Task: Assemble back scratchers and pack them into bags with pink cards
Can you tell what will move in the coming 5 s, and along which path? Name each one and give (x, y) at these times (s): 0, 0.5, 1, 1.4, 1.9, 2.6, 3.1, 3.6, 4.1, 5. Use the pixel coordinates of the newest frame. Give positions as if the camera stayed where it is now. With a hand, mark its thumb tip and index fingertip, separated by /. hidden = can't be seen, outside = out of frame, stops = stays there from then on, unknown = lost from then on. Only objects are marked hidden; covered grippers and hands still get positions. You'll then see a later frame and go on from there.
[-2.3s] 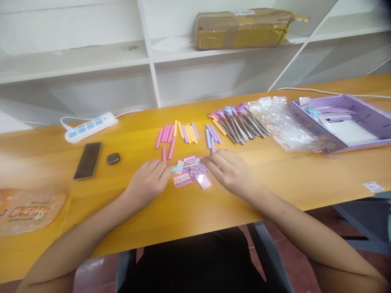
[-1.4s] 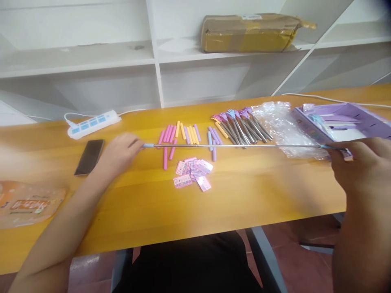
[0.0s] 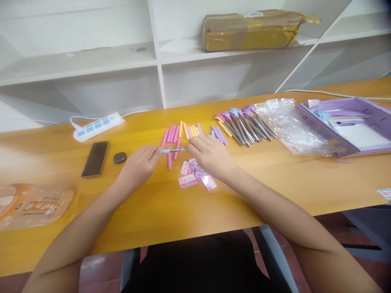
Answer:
blue telescopic back scratcher: (175, 151) (196, 133) (231, 134) (233, 136) (210, 133) (179, 156) (184, 158) (235, 142) (224, 143) (178, 166)
right hand: (194, 146)/(188, 153) (258, 127)/(256, 133) (323, 126)/(329, 135) (329, 126)/(322, 131) (271, 121)/(262, 125) (194, 151)/(193, 156) (212, 157)/(207, 158) (342, 136)/(333, 134) (305, 134)/(309, 136) (203, 154)/(208, 156)

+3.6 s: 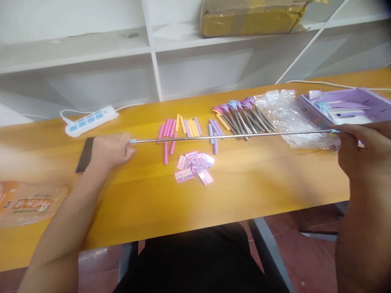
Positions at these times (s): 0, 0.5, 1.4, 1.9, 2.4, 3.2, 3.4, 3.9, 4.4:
blue telescopic back scratcher: (232, 136) (221, 137) (174, 161) (173, 161) (173, 162) (178, 163) (172, 161) (175, 160) (221, 131)
clear plastic bag: hidden hidden hidden hidden (303, 129) (328, 24) (182, 98) (145, 153) (125, 155)
left hand: (126, 149)/(121, 150) (131, 148)/(127, 151) (162, 166)/(162, 168) (161, 165)/(161, 168) (162, 166)/(161, 169) (175, 173)/(172, 165) (176, 175)/(175, 166) (182, 179)/(182, 182) (165, 162)/(166, 168)
right hand: (340, 129)/(331, 126) (304, 127)/(307, 129) (199, 149)/(204, 150) (262, 116)/(264, 111) (290, 128)/(316, 123) (281, 89)/(303, 71) (196, 143)/(199, 126) (180, 157)/(184, 156) (223, 126)/(216, 138)

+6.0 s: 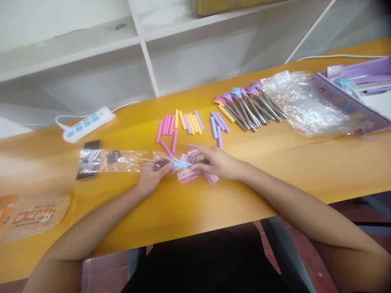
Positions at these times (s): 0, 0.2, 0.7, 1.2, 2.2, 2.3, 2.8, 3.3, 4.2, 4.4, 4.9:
blue telescopic back scratcher: (192, 165) (192, 164) (180, 157) (174, 167) (167, 164) (170, 164) (170, 164) (162, 157) (161, 153) (163, 157) (160, 156)
clear plastic bag: (125, 160) (128, 158) (133, 165) (136, 167) (141, 141) (145, 141) (151, 145) (152, 148) (159, 156) (158, 153) (150, 149)
left hand: (172, 164)/(170, 163) (168, 163)/(167, 163) (165, 157)/(165, 159) (176, 170)/(176, 167) (180, 178)/(181, 169) (178, 175)/(179, 169) (171, 163)/(173, 162) (183, 182)/(184, 182) (170, 161)/(175, 161) (174, 168)/(176, 165) (182, 186)/(183, 179)
right hand: (191, 168)/(182, 148) (191, 166)/(184, 147) (193, 160)/(188, 142) (188, 171)/(181, 147) (191, 183)/(188, 175) (192, 189)/(185, 175) (193, 190)/(188, 180) (185, 187)/(191, 177) (190, 189)/(188, 190) (189, 188)/(188, 188) (185, 180)/(186, 180)

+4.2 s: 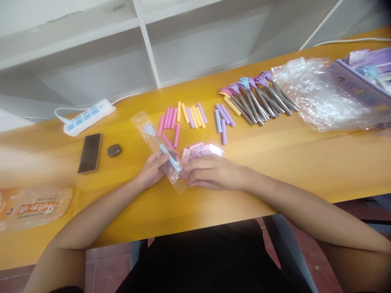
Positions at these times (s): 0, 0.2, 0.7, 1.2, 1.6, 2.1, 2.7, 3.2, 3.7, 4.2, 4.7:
blue telescopic back scratcher: (162, 147) (164, 152) (161, 150) (163, 153) (164, 154) (168, 158) (171, 162) (178, 184) (186, 204) (191, 210) (189, 210)
clear plastic bag: (159, 151) (158, 147) (150, 143) (151, 146) (154, 146) (157, 145) (161, 147) (172, 175) (186, 204) (191, 209) (189, 209)
left hand: (171, 155)/(176, 156) (175, 163)/(178, 159) (184, 181)/(185, 174) (185, 181)/(186, 164) (184, 183)/(186, 171) (185, 182)/(185, 177) (186, 185)/(186, 192) (160, 149)/(161, 148) (172, 156)/(173, 150) (176, 163)/(178, 155) (169, 157)/(165, 160)
right hand: (192, 185)/(190, 186) (191, 183)/(189, 184) (186, 175)/(188, 175) (184, 178)/(195, 171) (182, 185)/(195, 183) (183, 183)/(185, 188) (189, 190)/(196, 197) (196, 214)/(211, 210) (211, 155)/(217, 147) (212, 152)/(219, 145) (211, 146)/(213, 139)

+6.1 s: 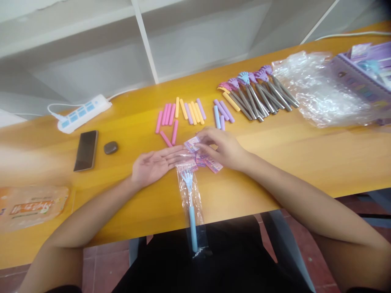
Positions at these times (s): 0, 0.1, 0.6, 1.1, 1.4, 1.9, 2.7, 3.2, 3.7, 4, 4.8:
blue telescopic back scratcher: (191, 208) (191, 208) (191, 209) (192, 211) (191, 211) (192, 211) (191, 209) (191, 210) (190, 215) stops
clear plastic bag: (191, 204) (191, 204) (191, 205) (192, 206) (191, 206) (192, 206) (191, 206) (191, 206) (190, 209) (189, 211) (189, 212)
pink card: (192, 145) (192, 145) (189, 149) (187, 154) (186, 155) (186, 160) (185, 159) (187, 159) (185, 164) (183, 165) (182, 166)
left hand: (155, 150)/(183, 148) (154, 149)/(183, 148) (154, 148)/(182, 148) (156, 150)/(183, 151) (156, 150)/(183, 152) (158, 149)/(185, 147) (158, 150)/(183, 143) (160, 152)/(185, 144) (183, 175)/(188, 162) (183, 170)/(188, 167) (181, 169)/(183, 175)
right hand: (197, 146)/(196, 143) (196, 147)/(196, 142) (195, 152)/(192, 142) (195, 157)/(185, 150) (196, 158)/(184, 151) (198, 162)/(183, 155) (198, 160)/(186, 157) (193, 152)/(192, 143) (193, 166)/(188, 167) (192, 171)/(193, 172) (188, 167)/(177, 149)

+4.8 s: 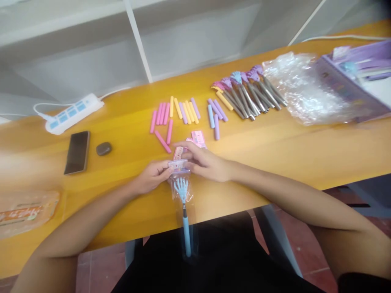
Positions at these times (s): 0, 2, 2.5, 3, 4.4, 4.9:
blue telescopic back scratcher: (185, 216) (385, 75) (380, 67) stops
clear plastic bag: (185, 212) (385, 75) (380, 67) stops
blue-headed metal back scratcher: (246, 91) (246, 91) (246, 91) (246, 91) (211, 102) (199, 115)
light blue handle grip: (211, 116) (211, 116) (211, 116) (211, 116) hidden (191, 138)
left hand: (177, 169)/(179, 175) (176, 176)/(180, 187) (177, 177)/(180, 187) (178, 178)/(180, 188) (179, 181)/(180, 192) (180, 179)/(182, 181)
right hand: (183, 167)/(172, 149) (372, 89)/(374, 78) outside/(386, 59) (245, 83)/(249, 87) (208, 109)/(216, 107) (191, 128)/(202, 133)

